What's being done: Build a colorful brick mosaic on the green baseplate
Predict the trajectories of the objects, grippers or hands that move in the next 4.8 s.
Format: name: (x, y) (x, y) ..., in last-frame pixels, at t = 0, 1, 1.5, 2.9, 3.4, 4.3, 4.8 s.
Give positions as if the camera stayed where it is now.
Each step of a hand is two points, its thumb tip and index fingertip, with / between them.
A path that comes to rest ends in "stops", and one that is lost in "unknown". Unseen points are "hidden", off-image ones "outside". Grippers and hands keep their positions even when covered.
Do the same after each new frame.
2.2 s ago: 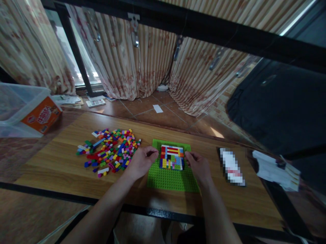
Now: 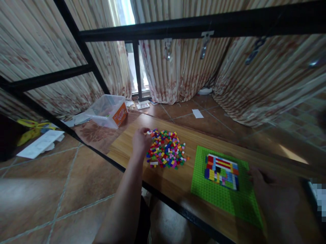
left hand: (147, 136)/(149, 131) (147, 139)/(147, 140) (152, 136)/(149, 136) (172, 141)/(171, 140) (169, 141)/(167, 139) (217, 168)/(219, 160) (226, 182)/(232, 170)
right hand: (253, 169)/(251, 172) (246, 168)/(244, 170) (249, 167)/(246, 169) (239, 175)/(236, 172) (232, 175)/(232, 171) (241, 176)/(228, 171) (245, 169)/(241, 166)

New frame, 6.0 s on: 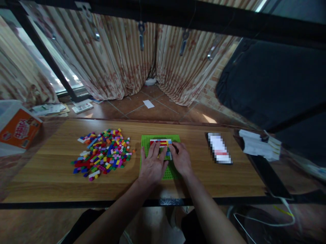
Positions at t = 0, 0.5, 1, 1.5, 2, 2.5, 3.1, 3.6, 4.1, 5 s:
right hand: (170, 145)/(169, 144) (169, 144)/(168, 146) (168, 146)/(167, 147) (178, 142)/(170, 146) (180, 142)/(172, 146) (168, 145)/(169, 147) (177, 139)/(176, 142) (168, 137)/(166, 138) (127, 156)/(124, 152) (125, 153)/(121, 154)

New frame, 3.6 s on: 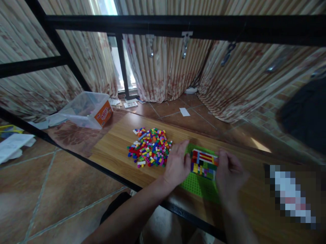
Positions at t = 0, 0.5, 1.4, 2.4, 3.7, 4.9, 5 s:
small pink brick: hidden hidden (162, 138) (184, 149) hidden hidden hidden
left hand: (187, 155)/(190, 141) (152, 135)/(153, 133) (161, 141)/(164, 139) (187, 149)/(184, 149) (164, 135)/(163, 134) (188, 157)/(191, 156) (190, 158)/(193, 156)
right hand: (223, 153)/(217, 153) (171, 156)/(168, 152) (171, 154)/(166, 152) (183, 150)/(181, 151) (175, 156)/(171, 158) (216, 158)/(213, 157) (222, 164)/(220, 164)

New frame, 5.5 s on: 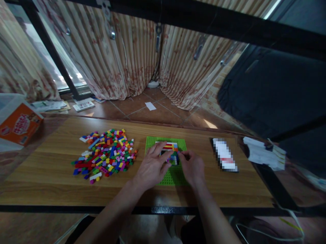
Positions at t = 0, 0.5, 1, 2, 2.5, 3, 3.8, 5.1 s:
left hand: (168, 164)/(174, 153) (170, 165)/(176, 155) (171, 164)/(177, 155) (168, 161)/(172, 147) (170, 167)/(174, 152) (172, 165)/(175, 152) (172, 165)/(177, 152) (161, 160)/(159, 140)
right hand: (180, 152)/(179, 155) (180, 153)/(177, 156) (179, 152)/(177, 156) (181, 147)/(178, 155) (175, 149)/(175, 152) (175, 149)/(175, 153) (188, 144)/(181, 151) (188, 143)/(181, 150)

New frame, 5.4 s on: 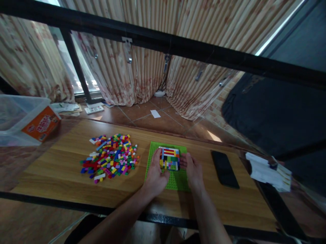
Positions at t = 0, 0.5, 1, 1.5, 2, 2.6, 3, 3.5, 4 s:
left hand: (164, 171)/(161, 149) (166, 173)/(161, 149) (166, 173)/(161, 148) (151, 159)/(150, 144) (97, 140)/(93, 133) (101, 146)/(106, 139) (99, 152)/(108, 146) (95, 149)/(102, 140) (98, 147)/(103, 133)
right hand: (187, 152)/(181, 156) (184, 155)/(183, 156) (183, 157)/(182, 157) (179, 154)/(180, 152) (158, 157)/(158, 155) (123, 137)/(121, 134) (124, 142)/(122, 142) (121, 146)/(119, 148) (104, 144)/(103, 147)

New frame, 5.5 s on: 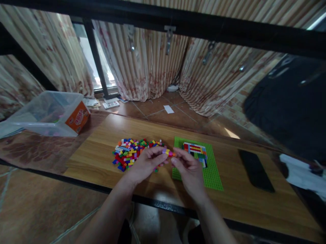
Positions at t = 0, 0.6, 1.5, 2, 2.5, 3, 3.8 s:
purple, yellow and pink brick cluster: (169, 153) (180, 154) (178, 153) (175, 150) (173, 153) (173, 151) (150, 139)
left hand: (170, 156)/(171, 156) (182, 155)/(181, 153) (179, 157)/(180, 157) (176, 152)/(177, 150) (177, 157)/(181, 155) (177, 153)/(177, 149) (156, 138)/(156, 140)
right hand: (172, 158)/(173, 149) (185, 154)/(180, 153) (183, 152)/(181, 156) (180, 151)/(178, 152) (177, 152)/(176, 155) (177, 152)/(176, 154) (170, 146)/(167, 143)

